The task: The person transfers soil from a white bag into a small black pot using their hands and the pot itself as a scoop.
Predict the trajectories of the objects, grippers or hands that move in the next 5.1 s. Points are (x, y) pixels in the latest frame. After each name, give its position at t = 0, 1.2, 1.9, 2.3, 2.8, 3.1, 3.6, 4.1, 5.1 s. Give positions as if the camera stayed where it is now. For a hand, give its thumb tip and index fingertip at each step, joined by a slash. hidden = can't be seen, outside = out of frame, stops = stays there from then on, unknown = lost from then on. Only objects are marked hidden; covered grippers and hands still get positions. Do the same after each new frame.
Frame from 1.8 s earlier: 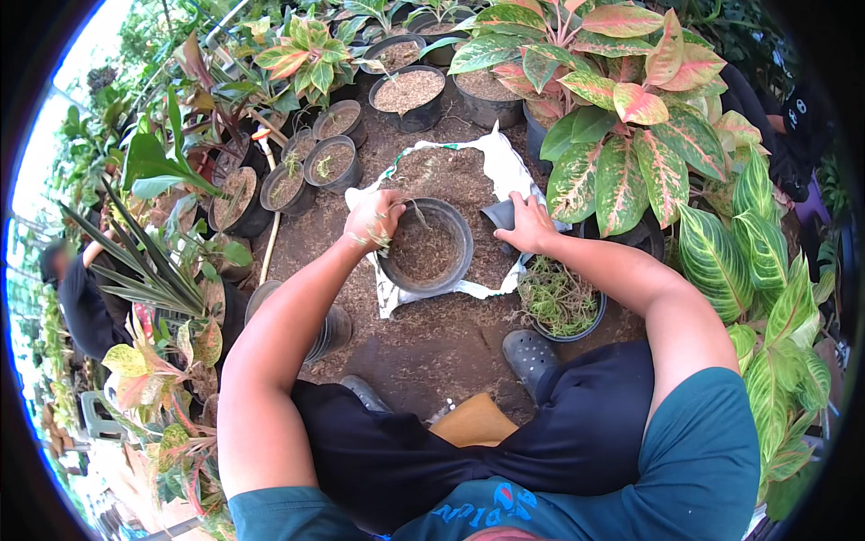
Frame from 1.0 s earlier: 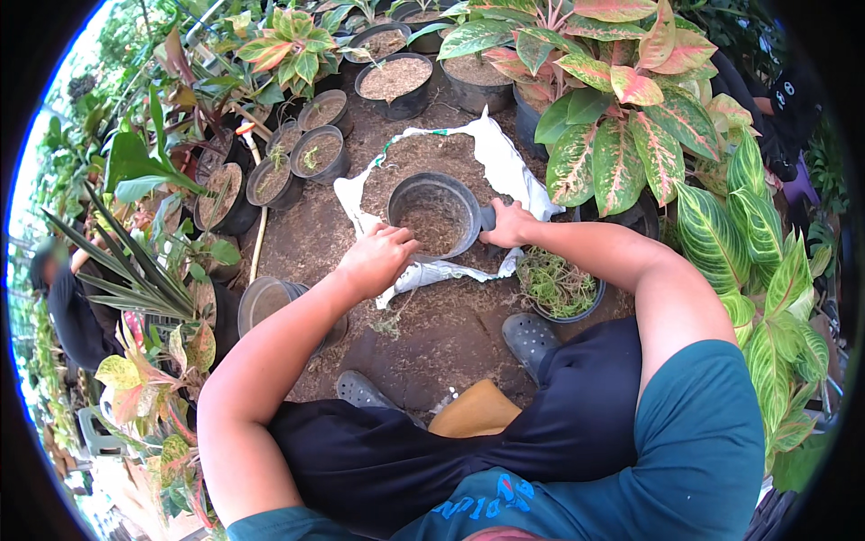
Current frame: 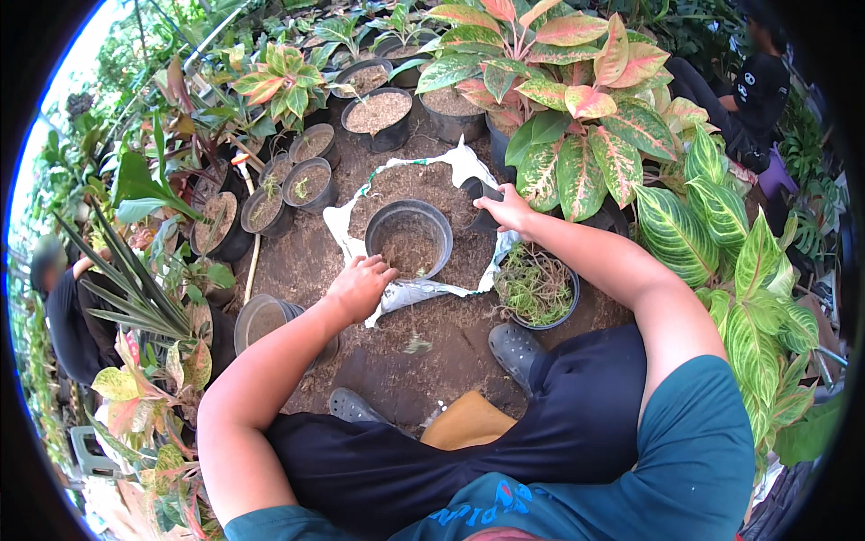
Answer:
small dark gray plastic pot: (484, 202) (409, 209) (404, 207) (457, 189) (461, 216) (464, 238) (479, 222) (437, 179) (382, 222)
wide black plastic pot with soil: (408, 241) (408, 249) (409, 247) (406, 251) (404, 266) (408, 262) (418, 254) (416, 254) (409, 252)
thin green plant cutting: (414, 333) (438, 329) (447, 325) (459, 310) (437, 337) (429, 341) (452, 324) (459, 323) (473, 322)
left hand: (377, 292)/(393, 272) (381, 308)/(401, 283) (387, 310)/(405, 276) (395, 310)/(401, 283) (402, 317)/(388, 295) (408, 312)/(390, 293) (390, 304)/(399, 292) (390, 316)/(411, 293) (421, 298)/(440, 272)
right hand: (474, 202)/(500, 188) (427, 242)/(421, 191) (438, 234)/(418, 198) (461, 212)/(463, 170) (468, 238)/(464, 201) (459, 258)/(468, 222) (476, 220)/(496, 205) (428, 180)/(452, 152) (403, 252)/(374, 200)

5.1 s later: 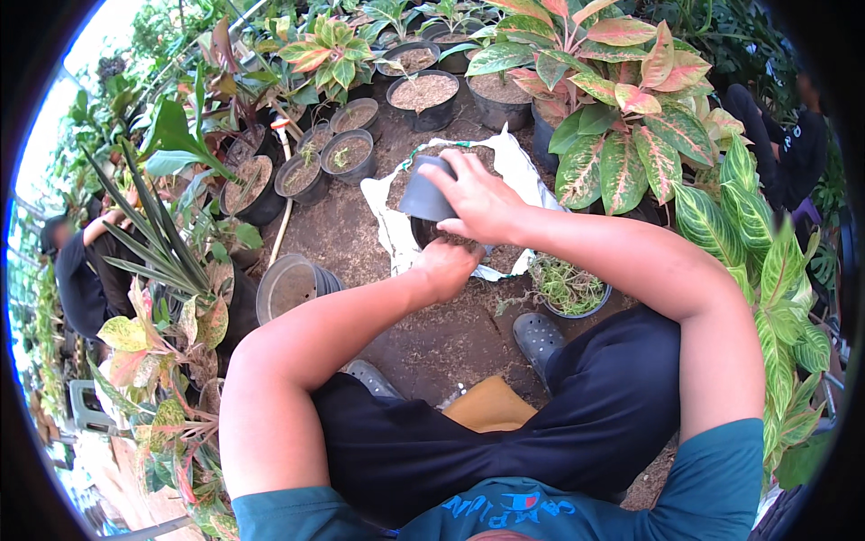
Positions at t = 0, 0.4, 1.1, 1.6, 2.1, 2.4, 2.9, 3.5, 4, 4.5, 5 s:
small dark gray plastic pot: (430, 189) (431, 188) (489, 139) (515, 232) (522, 222) (506, 228) (502, 205) (475, 170) (438, 204) (470, 176) (478, 203)
wide black plastic pot with soil: (449, 227) (450, 236) (455, 226) (453, 228) (448, 238) (449, 234) (454, 229) (454, 233) (453, 237) (444, 238) (444, 250)
thin green plant cutting: (506, 304) (483, 312) (495, 250) (495, 276) (461, 306) (467, 292) (468, 271) (470, 281) (469, 282) (453, 302) (451, 326)
left hand: (456, 274)/(477, 250) (449, 285)/(466, 263) (436, 248)/(433, 242) (434, 269)/(445, 256) (424, 282)/(425, 267) (421, 275)/(423, 263) (415, 265)/(430, 261) (421, 283)/(441, 269) (423, 286)/(442, 269) (427, 284)/(424, 261) (426, 299)/(434, 250)
right hand: (446, 222)/(424, 166) (455, 221)/(421, 176) (494, 167)/(489, 122) (508, 235)/(533, 205) (515, 237)/(537, 207) (501, 244)/(523, 216) (509, 200)/(530, 191) (482, 199)/(502, 160) (476, 229)/(449, 202) (495, 202)/(475, 175) (491, 237)/(496, 197)

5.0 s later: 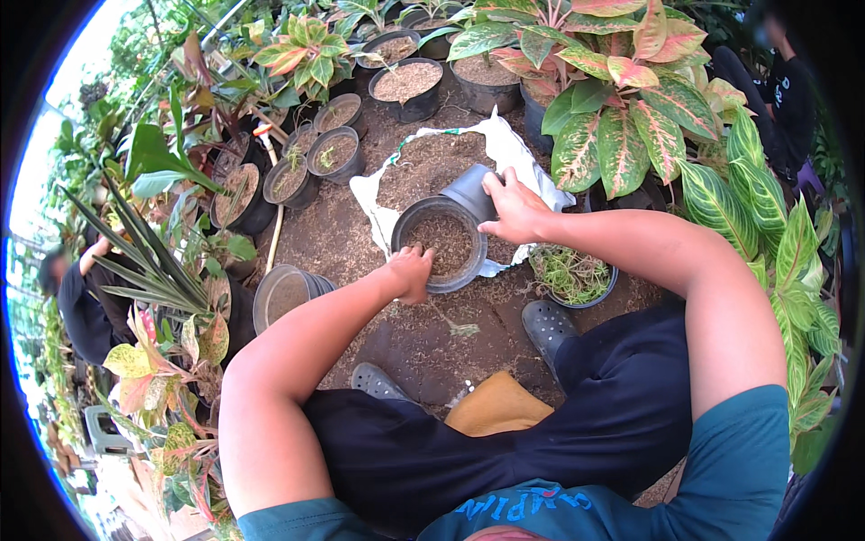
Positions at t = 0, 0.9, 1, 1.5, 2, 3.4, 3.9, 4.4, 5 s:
small dark gray plastic pot: (470, 193) (473, 201) (472, 199) (486, 207) (503, 208) (492, 185) (492, 161) (471, 163) (419, 202)
wide black plastic pot with soil: (439, 245) (443, 253) (441, 251) (440, 232) (434, 224) (432, 232) (431, 234) (439, 230) (445, 230)
thin green plant cutting: (453, 323) (494, 317) (494, 319) (475, 312) (437, 313) (423, 319) (419, 322) (427, 314) (450, 307)
left hand: (424, 298)/(429, 246) (452, 308)/(458, 252) (452, 306)/(458, 253) (446, 282)/(448, 254) (433, 268)/(433, 258) (419, 281)/(426, 262) (418, 279)/(407, 248) (428, 272)/(405, 249) (435, 274)/(415, 251)
right hand: (487, 229)/(489, 186) (483, 228)/(492, 200) (483, 227)/(491, 199) (480, 213)/(505, 203) (510, 230)/(511, 191) (489, 184)/(513, 179) (502, 164)/(522, 154) (480, 171)/(504, 137) (461, 232)/(442, 185)

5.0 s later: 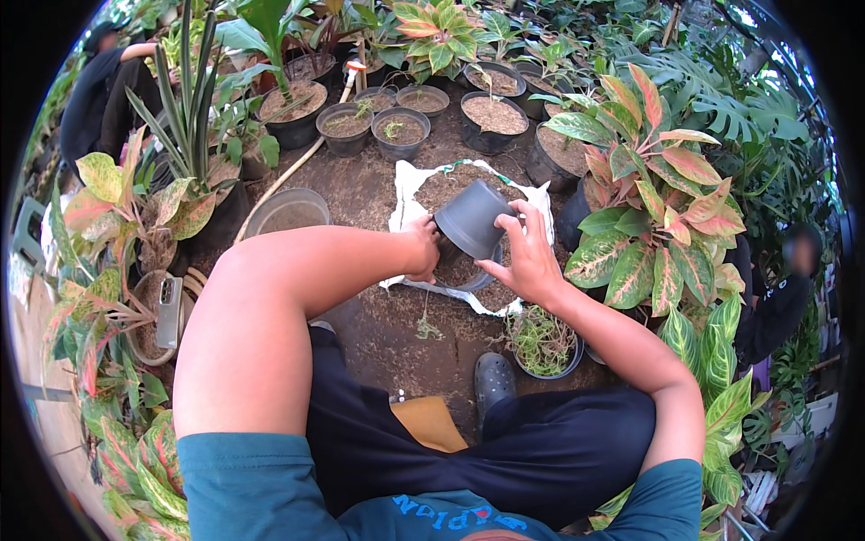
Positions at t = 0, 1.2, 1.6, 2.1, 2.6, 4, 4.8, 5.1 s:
small dark gray plastic pot: (472, 219) (521, 252) (507, 220) (496, 238) (495, 275) (504, 219) (492, 221) (486, 229)
wide black plastic pot with soil: (459, 253) (464, 234) (449, 230) (443, 227) (452, 236) (456, 250) stops
thin green plant cutting: (424, 319) (463, 292) (430, 292) (419, 289) (407, 304) stops
left hand: (431, 285)/(422, 255) (438, 260)/(426, 249) (423, 257)/(420, 243) (414, 255)/(413, 243) (417, 261)/(418, 244) (415, 264)/(418, 240) (421, 262)/(421, 241) (426, 265)/(423, 240)
right hand: (485, 263)/(501, 219) (515, 266)/(532, 231) (501, 236)/(521, 210) (493, 263)/(506, 231) (496, 283)/(515, 263) (502, 237)/(538, 218) (494, 257)/(517, 226) (497, 269)/(509, 232)

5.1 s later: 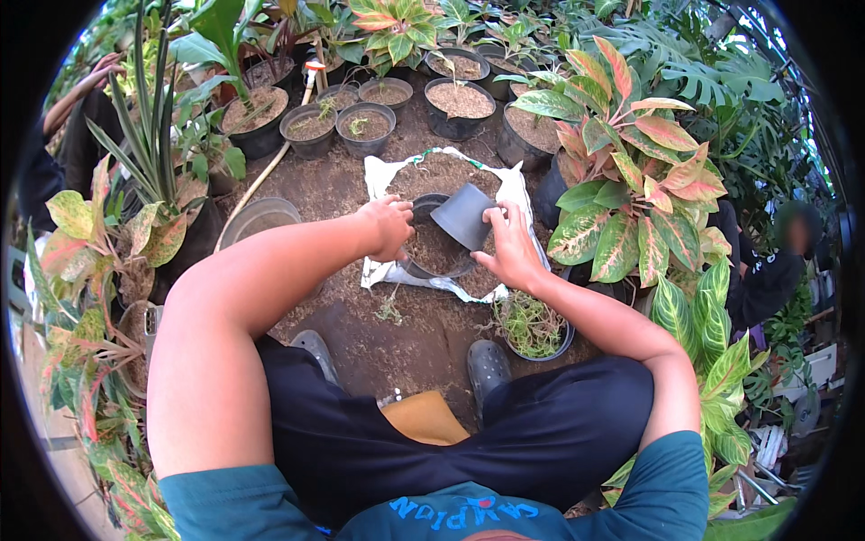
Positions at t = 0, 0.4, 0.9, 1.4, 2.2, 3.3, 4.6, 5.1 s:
small dark gray plastic pot: (464, 216) (463, 218) (473, 196) (493, 192) (501, 196) (482, 232) (482, 195) (482, 195)
thin green plant cutting: (389, 306) (392, 311) (376, 312) (370, 309) hidden hidden hidden (417, 238)
left hand: (407, 260)/(401, 234) (408, 243)/(413, 215) (392, 246)/(398, 222) (398, 225)/(409, 209) (416, 207)/(425, 191) (401, 237)/(377, 227) (396, 221)/(428, 189) (426, 269)/(454, 241)
right hand: (479, 256)/(488, 217) (479, 257)/(484, 222) (463, 228)/(493, 207) (491, 200)/(518, 207) (494, 213)/(519, 196) (487, 226)/(509, 230) (488, 193)/(518, 195) (486, 194)/(521, 189)

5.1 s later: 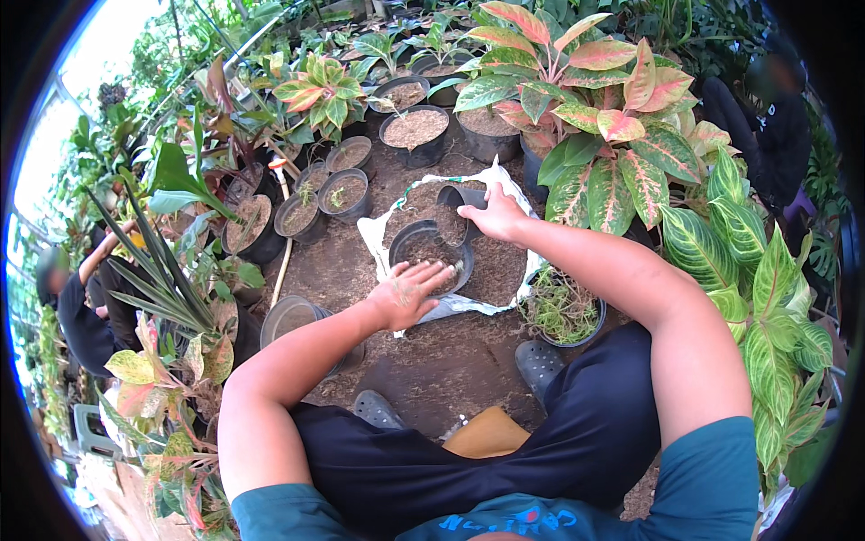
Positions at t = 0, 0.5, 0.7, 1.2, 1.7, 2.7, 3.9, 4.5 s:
small dark gray plastic pot: (459, 212) (444, 215) (435, 216) (421, 216) (418, 240) (448, 201) (512, 234) (481, 226)
thin green plant cutting: (416, 280) (409, 294) (389, 273) (380, 267) hidden hidden (399, 261) (393, 265)
left hand: (437, 304)/(451, 268) (419, 308)/(441, 268) (403, 294)/(418, 247) (371, 278)/(391, 235) (343, 275)/(352, 269) (396, 264)/(384, 253) (389, 269)/(377, 253) (386, 272)/(373, 256)
right hand: (460, 212)/(495, 187) (447, 242)/(464, 205) (438, 242)/(456, 205) (428, 246)/(437, 209) (445, 264)/(421, 233) (471, 228)/(459, 193) (514, 248)/(520, 216) (492, 246)/(477, 207)

